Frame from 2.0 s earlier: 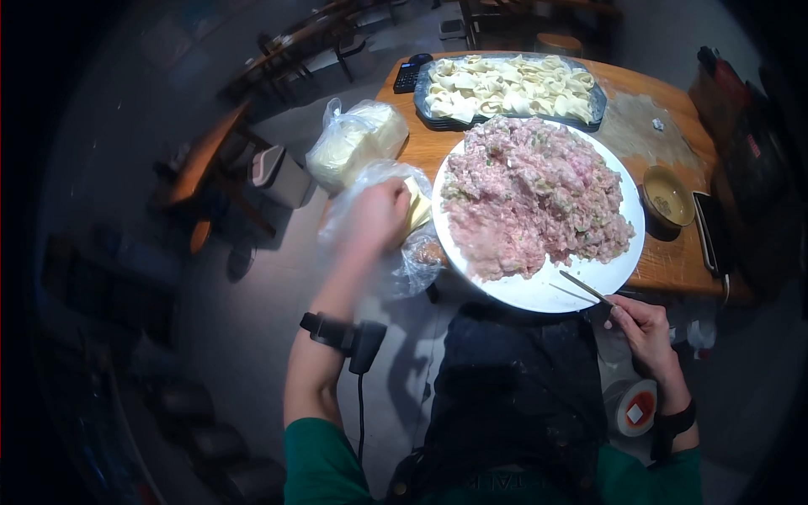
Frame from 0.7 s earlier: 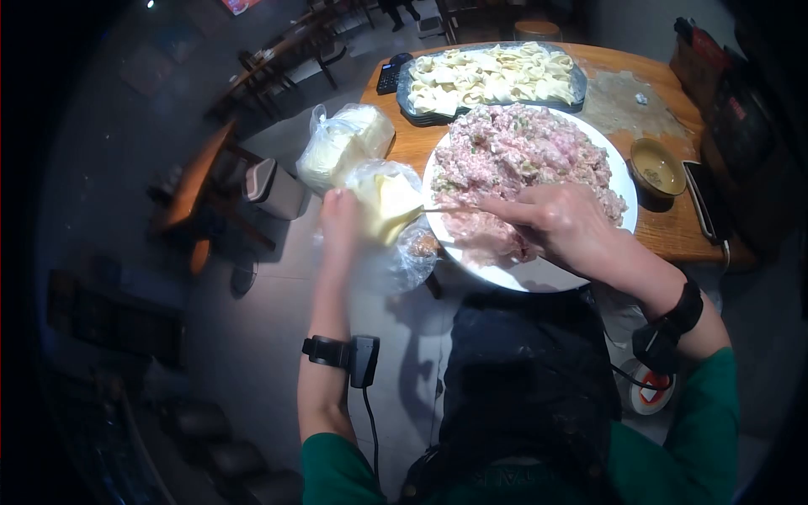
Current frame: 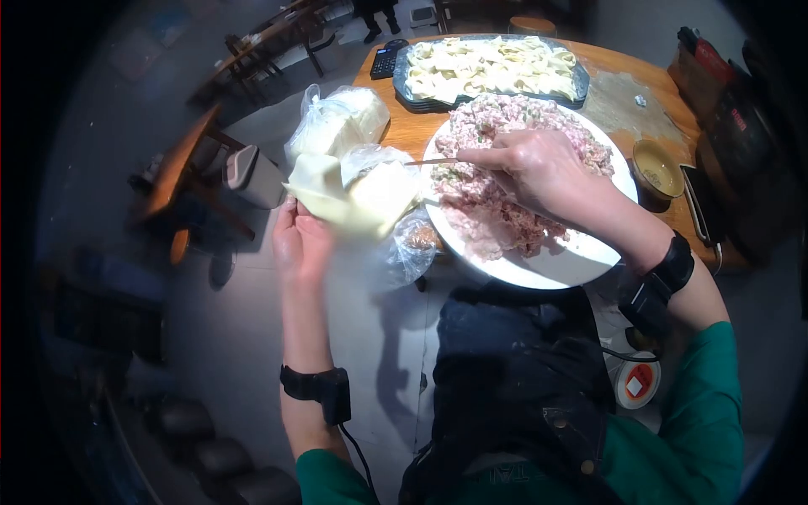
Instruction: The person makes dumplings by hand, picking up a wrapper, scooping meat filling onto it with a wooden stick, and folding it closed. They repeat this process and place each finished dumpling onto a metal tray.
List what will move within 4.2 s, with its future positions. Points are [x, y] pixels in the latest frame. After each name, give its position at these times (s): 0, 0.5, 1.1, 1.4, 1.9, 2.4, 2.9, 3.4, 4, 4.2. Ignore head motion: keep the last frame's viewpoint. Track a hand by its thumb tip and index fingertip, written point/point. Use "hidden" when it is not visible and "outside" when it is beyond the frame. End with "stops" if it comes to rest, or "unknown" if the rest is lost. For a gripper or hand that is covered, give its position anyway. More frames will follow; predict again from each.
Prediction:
flat wooden stick: [439, 160] [399, 191] [610, 233] [609, 235] [610, 244] [602, 244] [608, 248] [559, 307] [563, 314] [545, 310]
square dumpling wrapper: [328, 193] [313, 146] [463, 339] [478, 335] [497, 336] [531, 319] [544, 314] [539, 318] [512, 311] [522, 308]
left hand: [290, 194]/[300, 176] [269, 160]/[292, 140] [438, 319]/[460, 307] [461, 322]/[472, 307] [481, 322]/[496, 312] [514, 300]/[525, 298] [529, 293]/[542, 292] [513, 293]/[545, 288] [480, 294]/[511, 285] [485, 292]/[519, 281]
right hand: [492, 168]/[464, 160] [428, 192]/[411, 184] [650, 258]/[630, 240] [647, 264]/[629, 243] [645, 270]/[631, 253] [636, 271]/[623, 253] [641, 276]/[629, 260] [611, 334]/[589, 313] [598, 330]/[589, 314] [586, 322]/[576, 305]

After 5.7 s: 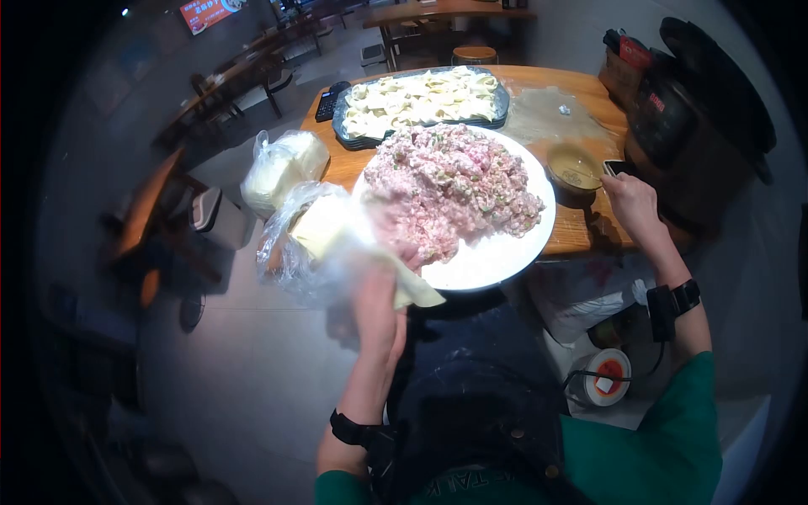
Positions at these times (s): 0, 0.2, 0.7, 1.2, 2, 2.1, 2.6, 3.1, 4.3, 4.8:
flat wooden stick: [593, 174] [568, 160] [439, 241] [367, 252] [352, 97] [356, 66] [336, 100] [398, 200] [464, 266] [480, 250]
square dumpling wrapper: [407, 280] [413, 288] [389, 279] [313, 310] [354, 110] [355, 80] hidden hidden hidden hidden
left hand: [381, 261]/[390, 245] [399, 268]/[409, 255] [361, 269]/[368, 248] [281, 330]/[281, 307] [318, 353]/[310, 335] [315, 362]/[309, 349] [335, 368]/[336, 361] [416, 472]/[413, 469] [289, 314]/[300, 311] [290, 280]/[304, 277]
right hand: [610, 188]/[605, 182] [588, 177]/[586, 179] [435, 284]/[435, 258] [341, 286]/[332, 278] [364, 96]/[364, 91] [364, 68]/[364, 64] [364, 101]/[365, 99] [422, 191]/[412, 190] [502, 279]/[479, 263] [516, 270]/[493, 251]

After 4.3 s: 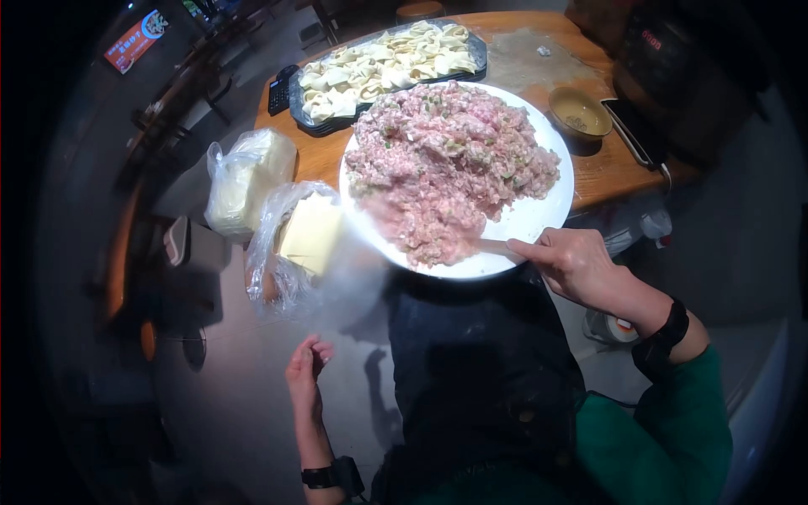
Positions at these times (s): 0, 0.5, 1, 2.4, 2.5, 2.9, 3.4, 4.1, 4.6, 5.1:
flat wooden stick: [500, 247] [510, 224] [504, 218] [495, 245] [495, 256] [480, 262] [484, 258] [467, 284] [463, 262] [452, 295]
square dumpling wrapper: [311, 234] [311, 234] [311, 234] [415, 327] [423, 332] [446, 314] [447, 307] [444, 306] [442, 305] [430, 307]
left hand: [304, 345]/[313, 336] [298, 315]/[312, 304] [280, 265]/[288, 256] [381, 319]/[405, 296] [394, 320]/[415, 304] [416, 299]/[439, 289] [420, 287]/[445, 273] [412, 290]/[441, 275] [403, 289]/[436, 274] [389, 294]/[422, 280]
right hand: [543, 254]/[518, 241] [554, 239]/[526, 223] [544, 234]/[523, 219] [551, 267]/[525, 248] [551, 272]/[525, 253] [537, 277]/[509, 261] [537, 273]/[508, 256] [531, 293]/[499, 281] [520, 287]/[488, 267] [520, 301]/[480, 290]

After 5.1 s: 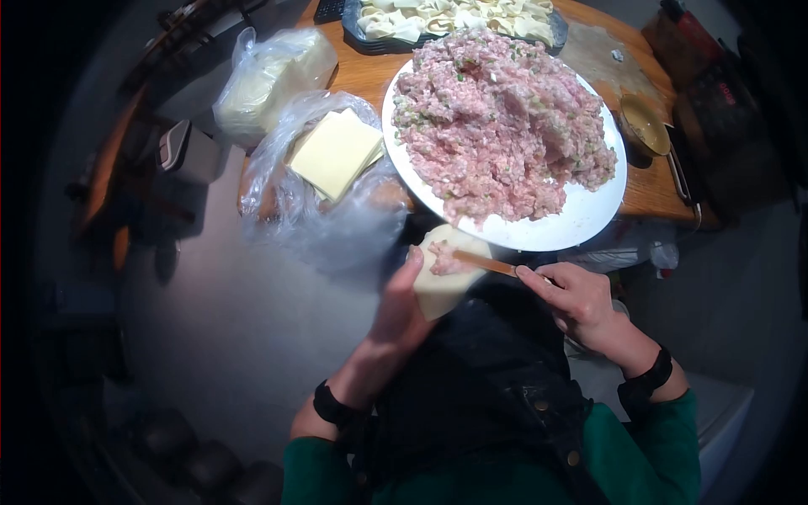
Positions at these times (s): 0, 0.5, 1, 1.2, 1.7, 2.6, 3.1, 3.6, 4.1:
flat wooden stick: [486, 263] [523, 233] [523, 230] [524, 239] [656, 130] [537, 192] [575, 209] [450, 252] [505, 85]
square dumpling wrapper: [449, 269] [456, 237] [463, 210] [455, 212] [482, 210] [470, 205] [482, 214] [482, 214] hidden
left hand: [416, 243]/[452, 236] [394, 200]/[448, 174] [436, 210]/[450, 157] [429, 188]/[430, 161] [478, 188]/[483, 178] [424, 186]/[441, 157] [426, 185]/[448, 165] [458, 225]/[475, 195] [336, 166]/[336, 157]
right hand: [554, 289]/[524, 266] [551, 263]/[529, 235] [532, 260]/[516, 239] [562, 260]/[559, 236] [672, 151]/[669, 150] [497, 230]/[503, 198] [505, 218]/[505, 189] [504, 203]/[501, 191] [555, 110]/[539, 84]

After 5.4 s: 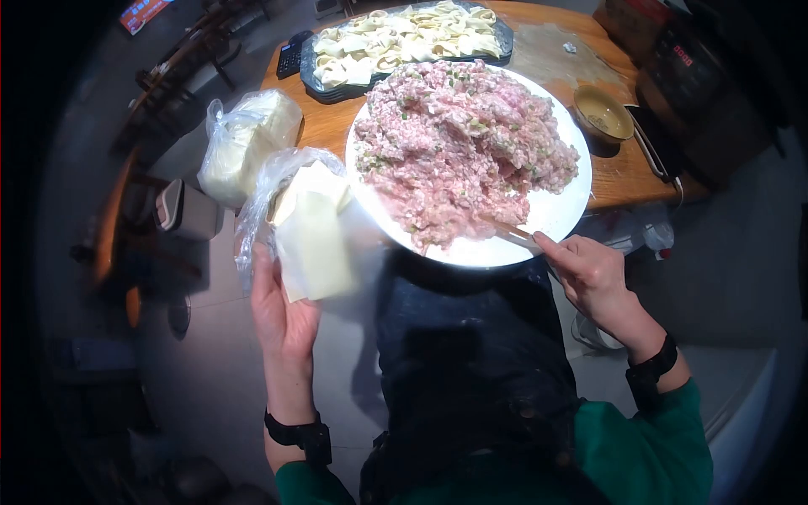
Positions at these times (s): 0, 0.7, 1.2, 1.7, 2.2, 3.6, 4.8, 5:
flat wooden stick: [511, 230] [509, 243] [478, 287] [485, 264] [504, 258] [474, 207] [448, 131] [495, 183]
square dumpling wrapper: [314, 250] [452, 303] [456, 300] [425, 267] [422, 255] [439, 244] hidden hidden
left hand: [254, 250]/[289, 222] [425, 284]/[445, 281] [424, 282]/[453, 268] [376, 254]/[416, 231] [374, 270]/[402, 206] [400, 228]/[415, 207] [316, 211]/[312, 207] [319, 209]/[315, 210]
right hand: [567, 261]/[541, 236] [558, 263]/[527, 241] [538, 312]/[509, 293] [515, 281]/[483, 253] [518, 274]/[487, 258] [452, 271]/[460, 240] [485, 168]/[472, 140] [519, 216]/[505, 193]

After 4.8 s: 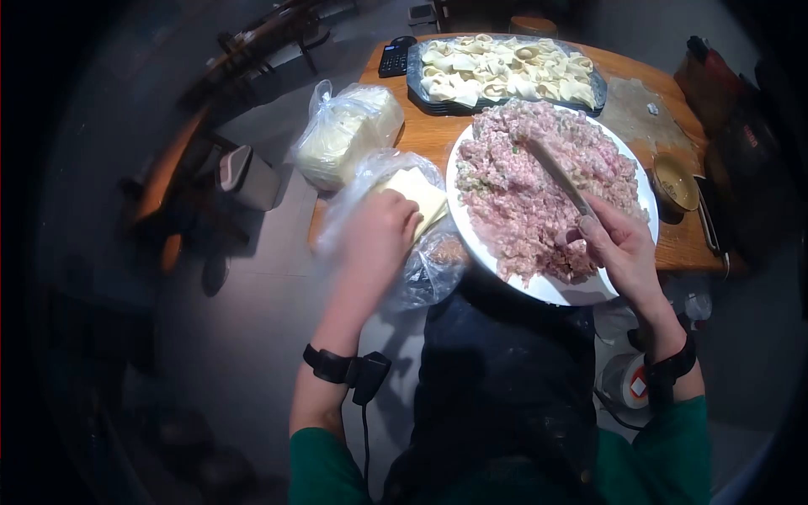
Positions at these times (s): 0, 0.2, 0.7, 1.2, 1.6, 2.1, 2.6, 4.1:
flat wooden stick: [559, 177] [585, 232] [589, 269] [578, 278] [563, 283] [428, 225] [438, 195] [576, 294]
square dumpling wrapper: [418, 198] [418, 194] [423, 201] [431, 198] [398, 208] [375, 205] [301, 191] [535, 326]
left hand: [414, 215]/[410, 211] [415, 214]/[411, 214] [413, 204]/[409, 201] [420, 201]/[416, 200] [373, 176]/[374, 180] [358, 173]/[362, 172] [267, 193]/[294, 167] [522, 304]/[547, 300]
right hand: [586, 218]/[576, 190] [600, 265]/[591, 242] [615, 295]/[602, 276] [605, 304]/[593, 287] [597, 305]/[585, 287] [502, 241]/[470, 223] [494, 214]/[466, 195] [615, 325]/[600, 303]

